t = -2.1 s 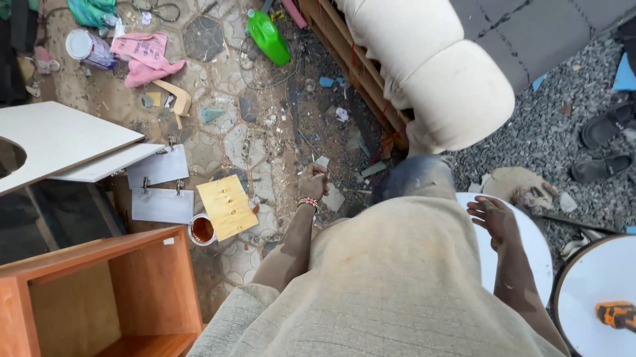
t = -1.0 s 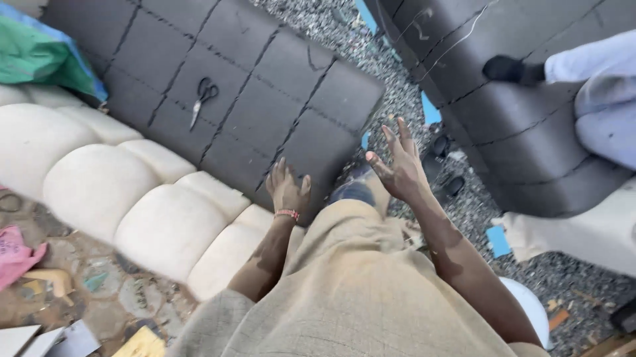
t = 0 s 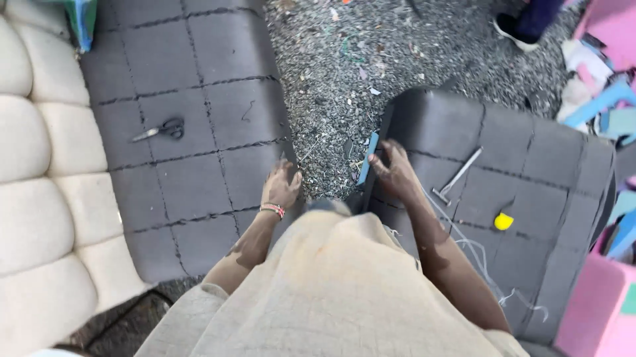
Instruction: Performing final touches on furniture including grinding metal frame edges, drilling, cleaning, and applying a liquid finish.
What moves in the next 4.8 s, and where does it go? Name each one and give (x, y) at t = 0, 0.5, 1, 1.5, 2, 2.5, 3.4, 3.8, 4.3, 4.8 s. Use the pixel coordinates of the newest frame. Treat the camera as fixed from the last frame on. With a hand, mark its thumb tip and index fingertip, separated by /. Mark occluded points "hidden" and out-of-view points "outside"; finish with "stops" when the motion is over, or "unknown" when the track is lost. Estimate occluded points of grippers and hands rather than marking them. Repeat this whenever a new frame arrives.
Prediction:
yellow plastic jerrycan: hidden hidden outside outside outside (315, 16) (306, 282) outside outside outside
white screw cap: hidden hidden outside outside outside (318, 26) (318, 310) outside outside outside
left hand: (300, 176)/(292, 166) (262, 102)/(259, 96) outside outside/(327, 13) outside (313, 36)/(301, 60) (321, 308)/(327, 322) (287, 356)/outside outside outside
right hand: (368, 159)/(379, 145) (331, 12)/(336, 11) outside outside outside (314, 35)/(318, 37) (335, 260)/(333, 263) (298, 338)/(295, 327) outside outside

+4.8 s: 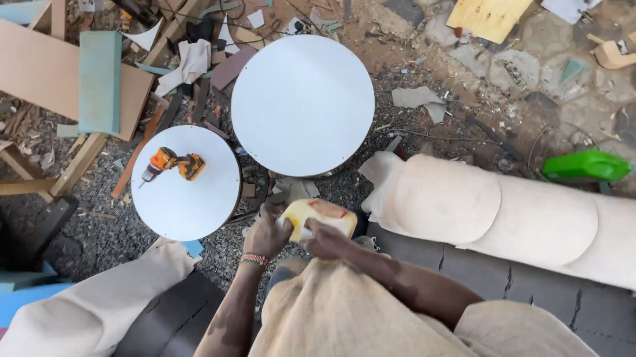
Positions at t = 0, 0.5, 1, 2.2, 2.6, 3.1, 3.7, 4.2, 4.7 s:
yellow plastic jerrycan: (318, 218) (308, 104) (326, 67) (342, 39) (321, 53) (287, 60) (277, 54) (282, 56) (280, 51)
white screw cap: (282, 224) (277, 77) outside hidden hidden hidden hidden hidden hidden
left hand: (290, 221)/(278, 216) (287, 108)/(286, 91) (286, 7)/(282, 0) (342, 128)/(346, 124) (358, 140)/(360, 140) (373, 120)/(371, 125) (367, 88)/(369, 93) (360, 96)/(368, 102) (365, 86)/(369, 98)
right hand: (302, 249)/(301, 232) (312, 115)/(317, 118) (319, 89)/(321, 89) (345, 35)/(350, 31) (310, 52)/(315, 46) (286, 59)/(287, 53) (265, 44)/(255, 52) (271, 68)/(264, 80) (275, 81)/(267, 84)

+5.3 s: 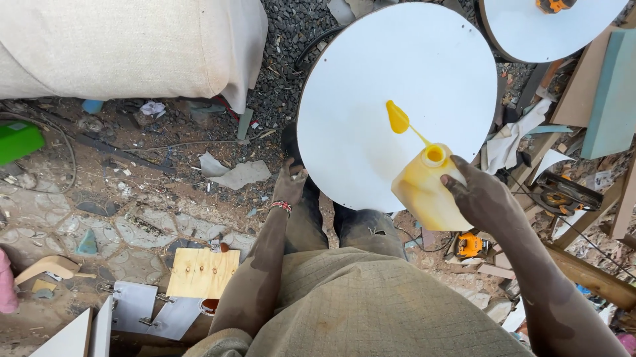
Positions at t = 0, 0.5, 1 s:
yellow plastic jerrycan: (430, 191) (423, 216) (427, 215)
left hand: (305, 169)/(294, 158) (311, 161)/(299, 167) (376, 154)/(373, 170)
right hand: (452, 184)/(450, 161) (433, 209)/(437, 185) (440, 214)/(441, 189)

